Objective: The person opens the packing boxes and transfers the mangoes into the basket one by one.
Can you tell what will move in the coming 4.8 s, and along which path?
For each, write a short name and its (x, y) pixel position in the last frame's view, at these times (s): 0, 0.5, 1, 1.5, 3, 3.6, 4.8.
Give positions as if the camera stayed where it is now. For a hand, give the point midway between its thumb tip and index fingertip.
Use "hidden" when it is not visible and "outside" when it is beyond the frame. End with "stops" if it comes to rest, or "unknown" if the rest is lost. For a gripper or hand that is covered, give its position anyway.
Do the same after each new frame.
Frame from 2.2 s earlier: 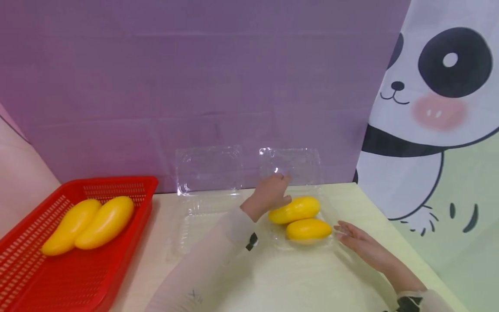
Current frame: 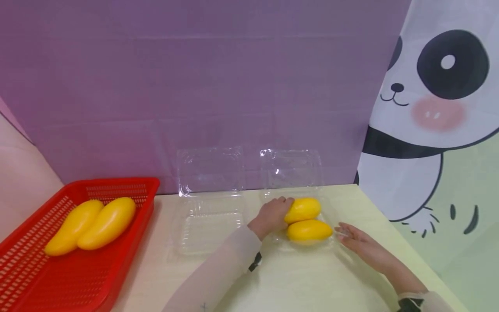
long yellow mango: (301, 210) (302, 209) (302, 209) (302, 209) (299, 200) (288, 197) (245, 194)
left hand: (292, 212) (292, 212) (292, 211) (292, 212) (287, 204) (277, 201) (238, 200)

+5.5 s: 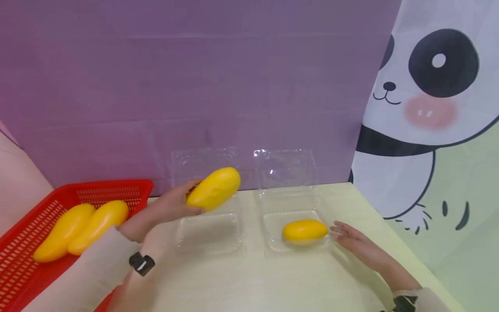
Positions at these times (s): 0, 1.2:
long yellow mango: (214, 190) (176, 187)
left hand: (208, 196) (171, 194)

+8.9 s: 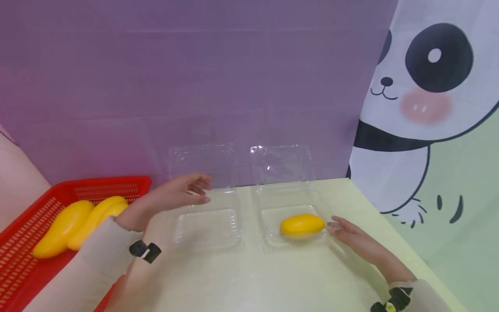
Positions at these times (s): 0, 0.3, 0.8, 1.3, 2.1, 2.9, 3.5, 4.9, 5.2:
left hand: (213, 193) (224, 192) (240, 189) (250, 197) (257, 208) (271, 213) (288, 217) (302, 225) (303, 226)

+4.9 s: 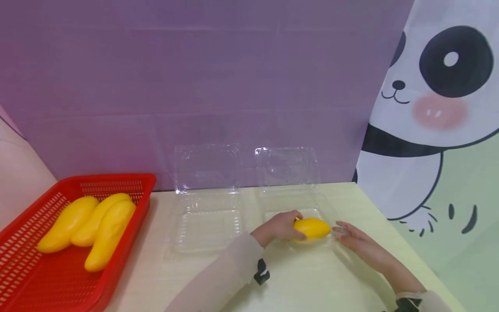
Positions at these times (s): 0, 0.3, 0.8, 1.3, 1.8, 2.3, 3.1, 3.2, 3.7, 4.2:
small yellow mango: (310, 229) (312, 229) (313, 228) (311, 226) (307, 211) (287, 198) (266, 191) (264, 191) (249, 192) (222, 190)
left hand: (306, 229) (308, 230) (308, 231) (308, 229) (305, 216) (287, 201) (266, 193) (264, 192) (248, 194) (222, 192)

